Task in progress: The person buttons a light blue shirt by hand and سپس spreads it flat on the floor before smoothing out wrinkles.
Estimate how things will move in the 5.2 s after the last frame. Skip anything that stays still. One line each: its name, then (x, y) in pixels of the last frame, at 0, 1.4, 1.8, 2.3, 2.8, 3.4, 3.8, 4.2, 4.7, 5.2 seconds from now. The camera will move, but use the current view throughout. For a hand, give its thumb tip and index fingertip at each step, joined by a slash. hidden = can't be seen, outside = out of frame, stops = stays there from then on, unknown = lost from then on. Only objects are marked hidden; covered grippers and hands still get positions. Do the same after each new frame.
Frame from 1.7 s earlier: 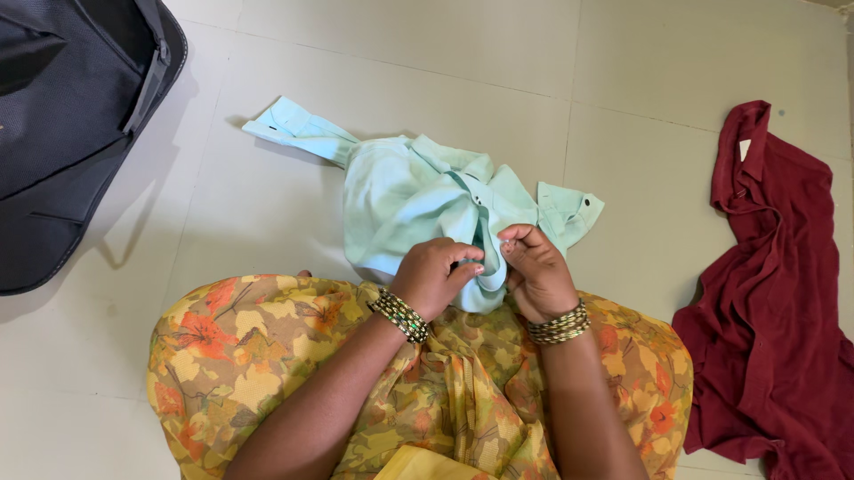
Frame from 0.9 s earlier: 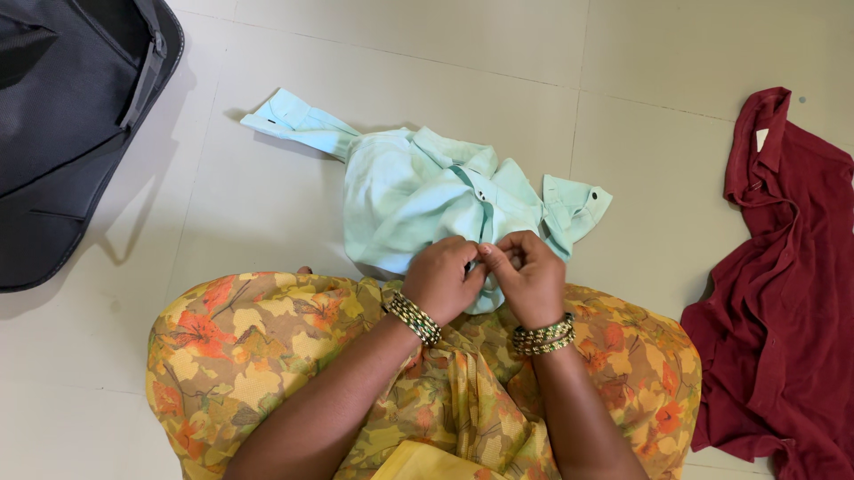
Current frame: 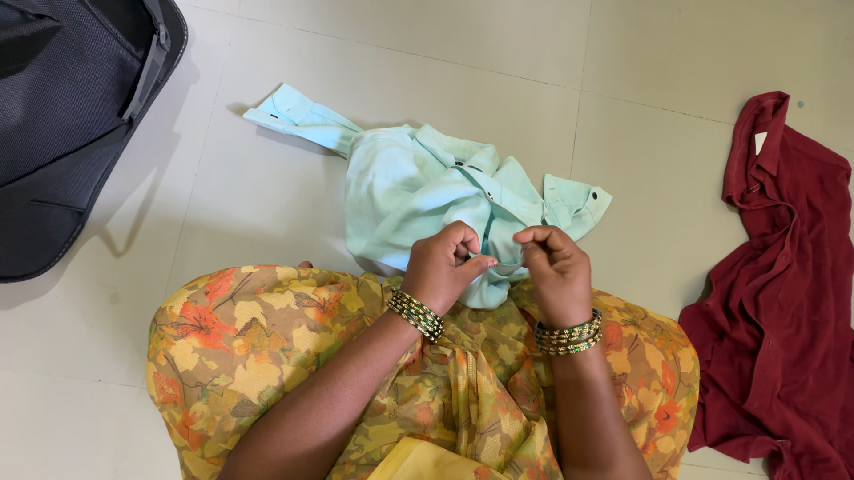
left hand: (493, 263)/(471, 252) (485, 249)/(486, 234) (483, 243)/(484, 230) (481, 241)/(477, 239) (485, 239)/(474, 239) (473, 237)/(451, 243) (467, 242)/(443, 245) (476, 238)/(457, 244) (480, 237)/(457, 242) (483, 229)/(448, 235)
right hand: (525, 244)/(522, 238) (495, 249)/(500, 247) (506, 248)/(500, 250) (497, 250)/(504, 246) (494, 245)/(496, 242) (482, 250)/(490, 246) (479, 254)/(488, 250) (497, 246)/(494, 246) (505, 243)/(500, 249) (462, 275)/(490, 237)

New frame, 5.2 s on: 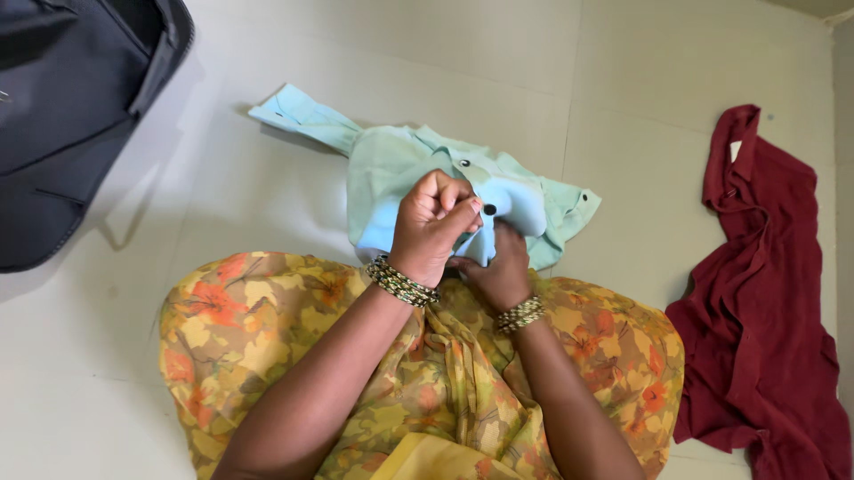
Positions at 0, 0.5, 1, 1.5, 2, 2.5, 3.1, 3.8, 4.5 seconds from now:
light blue button-up shirt: (456, 193) (428, 172) (413, 195) (408, 192) (472, 218) (461, 234) (469, 225) (483, 191) (466, 212)
left hand: (478, 206)/(448, 210) (312, 45)/(285, 70) (402, 202)/(380, 194) (433, 228)/(429, 218) (435, 187)/(421, 185) (445, 221)/(448, 222) (462, 224)/(463, 210) (443, 126)/(452, 106) (490, 201)/(503, 176)
right hand: (456, 260)/(482, 226) (724, 195)/(729, 196) (492, 221)/(494, 215) (470, 217)/(472, 207) (642, 150)/(642, 144) (509, 247)/(510, 245) (494, 229)/(505, 210) (585, 138)/(587, 126) (548, 191)/(540, 180)

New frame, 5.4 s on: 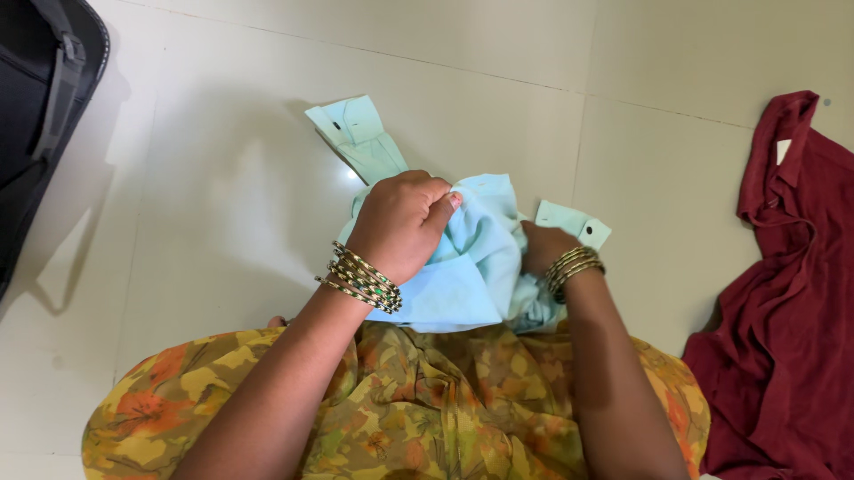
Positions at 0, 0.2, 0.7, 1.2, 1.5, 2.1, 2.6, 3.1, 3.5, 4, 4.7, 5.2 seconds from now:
light blue button-up shirt: (460, 247) (482, 201) (479, 158) (478, 157) (477, 163) (478, 161) (475, 163) stops
left hand: (457, 195)/(440, 208) (446, 173)/(419, 194) (476, 220)/(466, 206) (474, 234)/(465, 196) (466, 233)/(466, 190) (472, 216)/(470, 200) (466, 209)/(460, 203) (467, 211)/(458, 205) (473, 216)/(454, 212) (476, 220)/(467, 209) (490, 232)/(487, 225) (494, 236)/(493, 228)
right hand: (517, 263)/(524, 229) (584, 181)/(631, 132) (488, 226)/(495, 204) (506, 205)/(510, 193) (604, 170)/(609, 159) (534, 227)/(568, 186) (565, 235)/(567, 214) (580, 210)/(564, 202) (560, 220)/(544, 207) (567, 213)/(566, 207) (507, 237)/(503, 230) (543, 219)/(541, 217)

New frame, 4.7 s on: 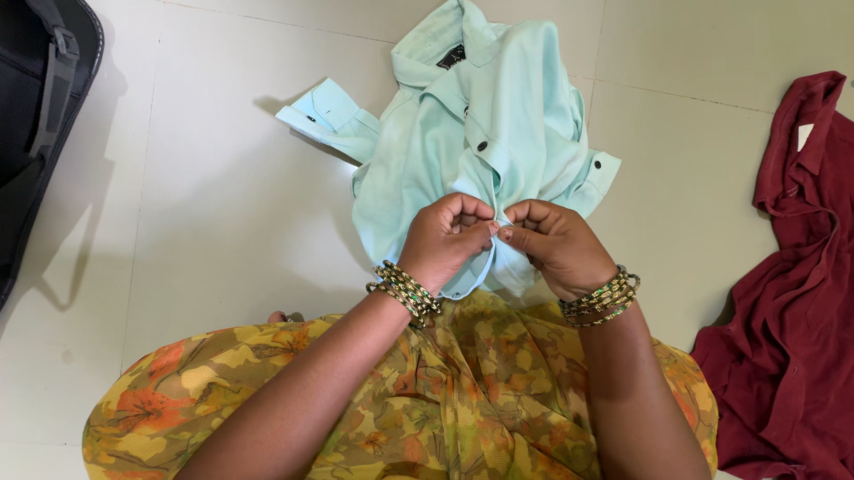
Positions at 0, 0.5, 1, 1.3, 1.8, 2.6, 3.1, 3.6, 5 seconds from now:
light blue button-up shirt: (474, 155) (471, 154) (473, 155) (471, 156) (480, 159) (487, 171) (487, 184) (482, 167) (482, 168)
left hand: (491, 226)/(488, 218) (496, 231)/(494, 222) (495, 229)/(500, 217) (485, 212)/(490, 200) (493, 213)/(481, 171) (478, 278)/(483, 264) (487, 346)/(465, 345) (471, 258)/(477, 251) (476, 237)/(473, 230)
right hand: (509, 231)/(505, 224) (547, 213)/(545, 210) (516, 226)/(517, 221) (527, 221)/(528, 215) (554, 202)/(556, 200) (565, 257)/(567, 257) (550, 310)/(557, 302) (506, 247)/(516, 230) (509, 237)/(515, 236)

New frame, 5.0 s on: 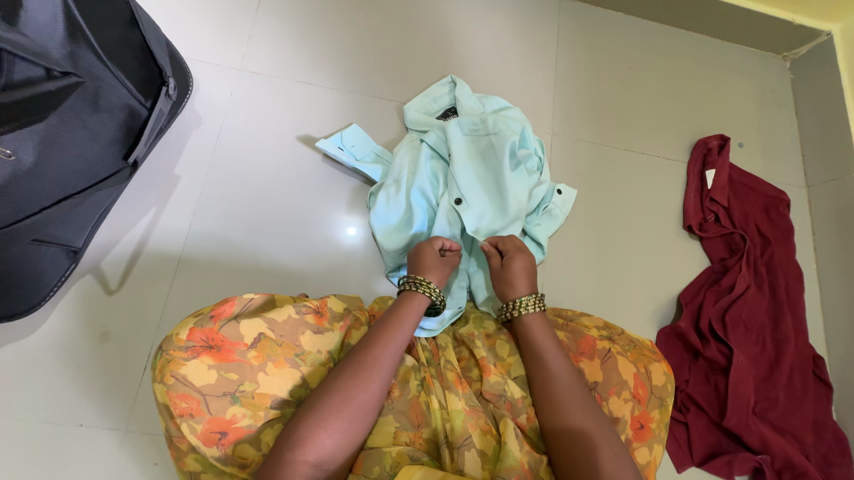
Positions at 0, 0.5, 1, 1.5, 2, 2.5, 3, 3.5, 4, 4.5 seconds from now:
light blue button-up shirt: (460, 197) (460, 197) (460, 197) (460, 197) (458, 192) (460, 192) (462, 198) (462, 200) (461, 207) (494, 240)
left hand: (458, 254)/(456, 249) (466, 254)/(467, 250) (463, 249)/(465, 247) (466, 248)/(463, 249) (467, 242)/(457, 236) (453, 247)/(449, 243) (425, 290)/(427, 286) (444, 312)/(433, 290) (431, 283)/(428, 271) (413, 251)/(384, 242)
right hand: (483, 245)/(488, 246) (474, 250)/(478, 248) (477, 251)/(474, 251) (470, 256)/(476, 254) (478, 248)/(475, 252) (481, 254)/(484, 248) (479, 288)/(484, 274) (461, 289)/(465, 280) (466, 277)/(464, 247) (656, 251)/(648, 253)

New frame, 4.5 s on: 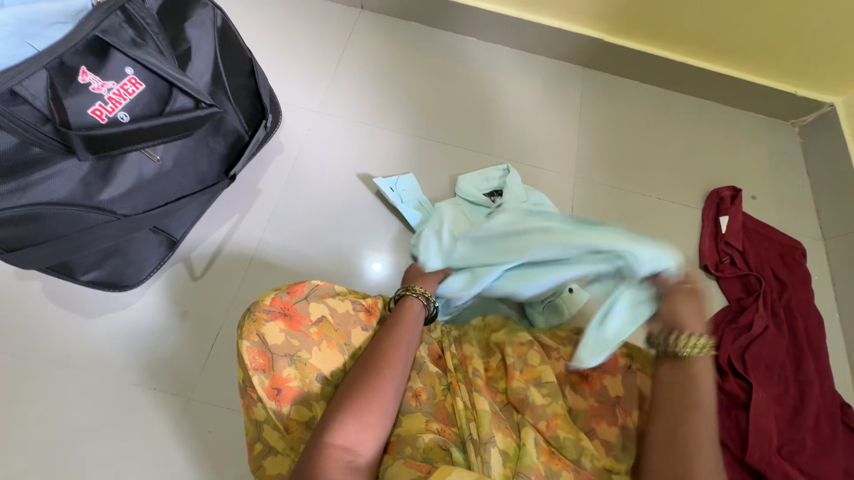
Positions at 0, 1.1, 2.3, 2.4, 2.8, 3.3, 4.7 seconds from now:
light blue button-up shirt: (520, 253) (563, 292) (519, 183) (536, 143) (497, 193) (497, 193) (504, 192)
left hand: (449, 269)/(423, 262) (488, 275)/(446, 229) (387, 81)/(388, 86) (347, 45)/(349, 48) (382, 276)/(387, 264) (377, 235)/(372, 224) (368, 232)/(362, 213)
right hand: (661, 274)/(654, 277) (679, 291)/(631, 265) (689, 199)/(689, 205) (776, 196)/(773, 193) (681, 310)/(700, 304) (549, 274)/(555, 261) (577, 285)/(575, 283)

